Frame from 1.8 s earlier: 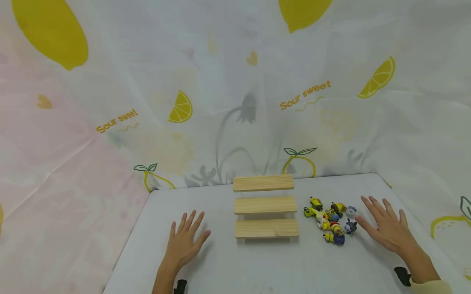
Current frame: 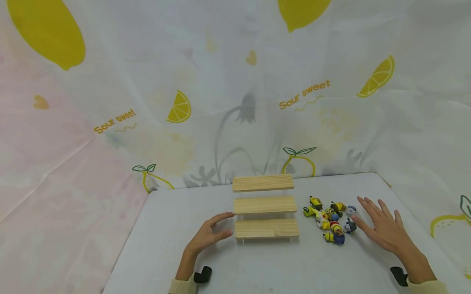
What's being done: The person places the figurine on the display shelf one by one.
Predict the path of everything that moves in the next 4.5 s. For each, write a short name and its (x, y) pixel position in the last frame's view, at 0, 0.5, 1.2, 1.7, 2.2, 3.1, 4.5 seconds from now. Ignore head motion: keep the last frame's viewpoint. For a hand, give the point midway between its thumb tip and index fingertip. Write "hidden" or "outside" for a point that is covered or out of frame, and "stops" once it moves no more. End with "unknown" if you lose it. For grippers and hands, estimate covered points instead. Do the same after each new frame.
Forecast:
yellow minion figurine with red and white details: (336, 229) (336, 229) (336, 229) (336, 229) (336, 229) (336, 228) (328, 221)
right hand: (353, 208) (352, 208) (348, 211) (340, 226) (338, 234) (336, 236) (325, 220)

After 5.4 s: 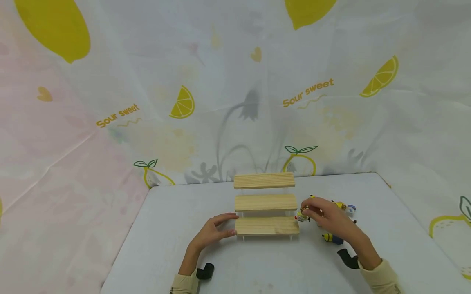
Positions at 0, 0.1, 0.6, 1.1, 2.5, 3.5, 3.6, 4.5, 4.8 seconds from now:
yellow minion figurine with red and white details: (303, 216) (299, 215) (287, 218) (272, 219) (245, 224) stops
right hand: (300, 213) (296, 213) (283, 214) (267, 215) (237, 221) (237, 219) (238, 220) (258, 220) (266, 221)

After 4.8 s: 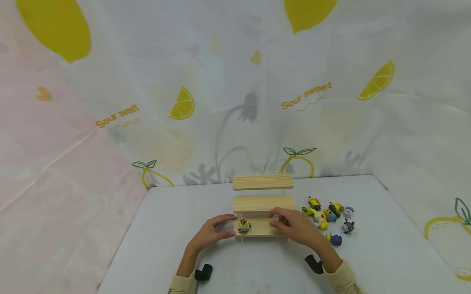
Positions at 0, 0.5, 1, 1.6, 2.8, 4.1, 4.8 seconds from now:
right hand: (265, 222) (281, 225) (300, 220) (310, 215) (312, 217) (312, 223) (313, 222)

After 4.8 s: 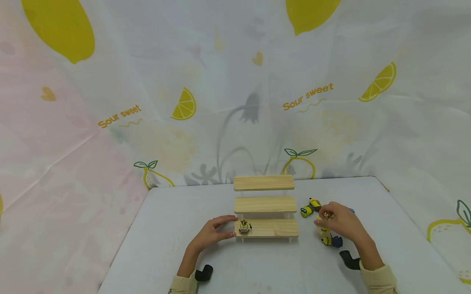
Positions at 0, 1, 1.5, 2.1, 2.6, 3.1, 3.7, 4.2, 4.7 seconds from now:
Pikachu figurine with white hat: (324, 225) (313, 222) (299, 220) (284, 219) (268, 221) (264, 224) stops
right hand: (314, 223) (306, 220) (292, 217) (275, 217) (261, 218) (255, 220) (256, 219) (257, 219) (268, 214)

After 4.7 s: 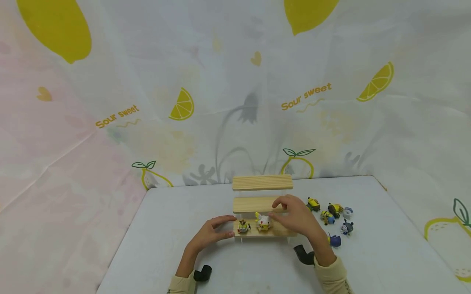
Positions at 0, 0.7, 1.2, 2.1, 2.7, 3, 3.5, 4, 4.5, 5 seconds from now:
yellow minion figurine in green outfit: (305, 211) (305, 211) (305, 211) (303, 209) (303, 209) (303, 208) (306, 206) (308, 203) (310, 199) (298, 207)
right hand: (267, 214) (288, 215) (299, 216) (299, 211) (300, 212) (299, 210) (300, 208) (301, 205) (303, 200) (292, 210)

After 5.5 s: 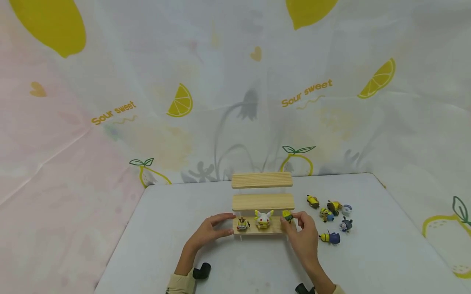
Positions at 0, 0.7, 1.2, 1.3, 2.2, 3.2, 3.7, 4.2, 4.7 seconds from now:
yellow minion figurine in green outfit: (288, 216) (287, 220) (288, 221) (290, 223) (304, 271) (304, 272) (304, 265) (305, 244) (296, 221)
right hand: (283, 220) (282, 220) (280, 219) (280, 219) (292, 239) (297, 269) (297, 261) (299, 243) (290, 222)

